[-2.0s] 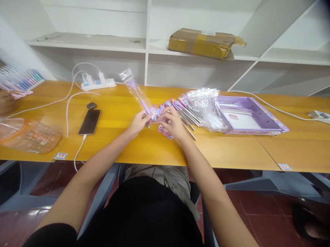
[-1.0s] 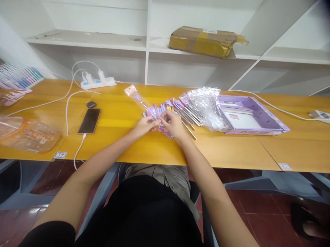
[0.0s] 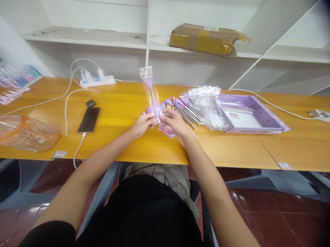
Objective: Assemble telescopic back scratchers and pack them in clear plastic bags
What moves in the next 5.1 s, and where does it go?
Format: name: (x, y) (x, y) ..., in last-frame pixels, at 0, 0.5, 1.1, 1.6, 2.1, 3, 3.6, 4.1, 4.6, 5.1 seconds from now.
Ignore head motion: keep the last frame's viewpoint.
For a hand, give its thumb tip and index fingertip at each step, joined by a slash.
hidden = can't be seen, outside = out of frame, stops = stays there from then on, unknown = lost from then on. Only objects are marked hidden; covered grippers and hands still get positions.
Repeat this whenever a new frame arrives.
purple back scratcher in clear bag: (152, 96) (158, 98) (157, 131) (149, 149) (150, 152) hidden (150, 155) stops
pink label card: hidden hidden hidden hidden (168, 126) (161, 112) (157, 114) (156, 116) stops
left hand: (160, 120)/(158, 121) (162, 124)/(158, 125) (154, 109)/(153, 114) (155, 117)/(152, 117) (157, 115)/(153, 119) unknown
right hand: (159, 117)/(160, 114) (166, 109)/(165, 116) (154, 132)/(155, 132) (162, 122)/(168, 121) (167, 130)/(171, 125) (159, 115)/(165, 114) (160, 116)/(159, 112) (161, 117)/(157, 114) (161, 117)/(157, 115) (159, 122)/(154, 116)

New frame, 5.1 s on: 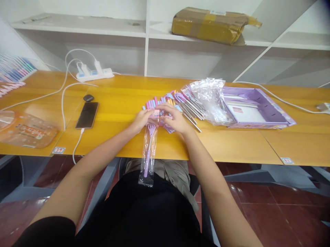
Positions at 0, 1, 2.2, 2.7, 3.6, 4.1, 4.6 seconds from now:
purple back scratcher in clear bag: (150, 151) (152, 145) (151, 145) (153, 132) (256, 80) (233, 103) hidden
pink label card: (155, 113) (157, 110) (158, 111) (151, 101) (272, 53) hidden hidden
left hand: (157, 107)/(159, 112) (162, 115)/(161, 115) (156, 112)/(159, 114) (157, 108)/(153, 108) (151, 104)/(152, 108) (152, 107)/(152, 109) (137, 104)/(136, 104)
right hand: (158, 117)/(153, 111) (162, 111)/(157, 103) (157, 113)/(159, 109) (157, 114)/(159, 112) (250, 90)/(243, 94) (231, 102)/(232, 104) (220, 92)/(220, 84)

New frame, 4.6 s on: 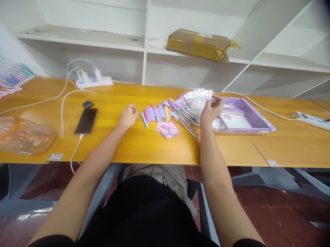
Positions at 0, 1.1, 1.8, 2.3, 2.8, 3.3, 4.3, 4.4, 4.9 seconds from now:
telescopic metal rod with blue claw: (187, 126) (188, 110) (174, 114) (176, 113) (176, 114) (175, 115) (174, 116) stops
light blue handle grip: (144, 120) (144, 114) (153, 118) (152, 118) (154, 120) stops
left hand: (136, 111)/(135, 110) (144, 116)/(141, 120) (154, 118)/(158, 115) (155, 120)/(158, 115) (154, 121)/(158, 118) stops
right hand: (211, 101)/(210, 94) (191, 94)/(191, 104) (185, 101)/(185, 110) (186, 100)/(185, 110) (187, 101)/(185, 110) (186, 99)/(184, 111) (185, 101)/(182, 112) stops

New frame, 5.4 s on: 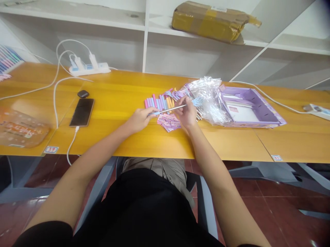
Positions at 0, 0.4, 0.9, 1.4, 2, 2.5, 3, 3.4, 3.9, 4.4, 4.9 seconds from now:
telescopic metal rod with blue claw: (174, 108) (172, 109) (170, 110) (169, 111) (167, 112) (165, 114) (164, 115) (166, 109) (164, 110) (173, 114) (177, 130)
light blue handle grip: (154, 114) (152, 114) (150, 114) (151, 114) (152, 115) (152, 116) (152, 117) (153, 112) (153, 112) (138, 112) (110, 123)
left hand: (154, 115)/(159, 112) (155, 115)/(158, 113) (155, 115)/(154, 112) (156, 115)/(155, 113) (156, 116)/(156, 113) (157, 117)/(156, 115) (159, 117)/(157, 116) (157, 113)/(159, 112) (154, 113)/(154, 112) (138, 113)/(138, 112) (114, 126)/(115, 121)
right hand: (186, 95)/(181, 106) (184, 97)/(178, 106) (180, 100)/(169, 103) (177, 101)/(165, 104) (173, 103)/(160, 106) (169, 106)/(156, 108) (167, 107)/(153, 103) (172, 104)/(161, 99) (164, 108)/(159, 105) (206, 115)/(199, 112) (242, 136)/(235, 130)

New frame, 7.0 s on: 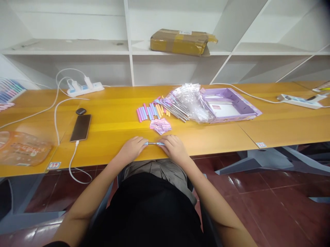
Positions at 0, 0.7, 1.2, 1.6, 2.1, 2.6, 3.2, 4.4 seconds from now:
telescopic metal rod with blue claw: (155, 143) (155, 137) (162, 138) (166, 140) (167, 140) (155, 140) (154, 144) (162, 137)
light blue handle grip: (146, 143) (133, 137) (105, 138) (111, 140) (114, 142) (142, 140) (145, 144) (105, 138)
left hand: (146, 145)/(147, 144) (132, 139)/(132, 139) (105, 140)/(105, 139) (107, 142)/(110, 139) (108, 145)/(113, 142) (138, 143)/(143, 140) (143, 146)/(145, 143) (103, 139)/(105, 139)
right hand: (160, 145)/(158, 143) (177, 136)/(175, 138) (218, 137)/(216, 137) (219, 140)/(217, 138) (220, 137)/(217, 136) (166, 140)/(161, 141) (162, 144)/(159, 145) (216, 135)/(215, 136)

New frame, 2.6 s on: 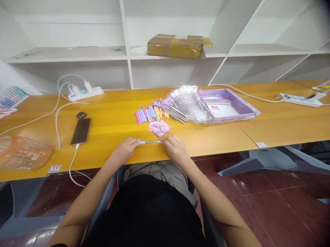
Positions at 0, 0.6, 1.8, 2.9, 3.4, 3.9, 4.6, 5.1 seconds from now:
telescopic metal rod with blue claw: (154, 142) (153, 146) (161, 139) (155, 141) (156, 143) (157, 144) (160, 144) (147, 119)
light blue handle grip: (141, 143) (144, 146) (105, 141) (144, 142) (147, 144) (147, 145) (147, 145) (140, 126)
clear plastic bag: hidden hidden hidden hidden hidden hidden (195, 106) (169, 77)
left hand: (137, 146)/(142, 143) (142, 148)/(144, 146) (103, 142)/(104, 142) (138, 145)/(142, 145) (147, 147)/(148, 145) (148, 147)/(147, 146) (147, 147)/(148, 147) (140, 131)/(143, 130)
right hand: (164, 142)/(160, 143) (161, 146)/(158, 147) (215, 136)/(215, 137) (168, 139)/(166, 142) (162, 141)/(161, 145) (163, 143)/(162, 142) (192, 111)/(198, 107) (171, 99)/(178, 95)

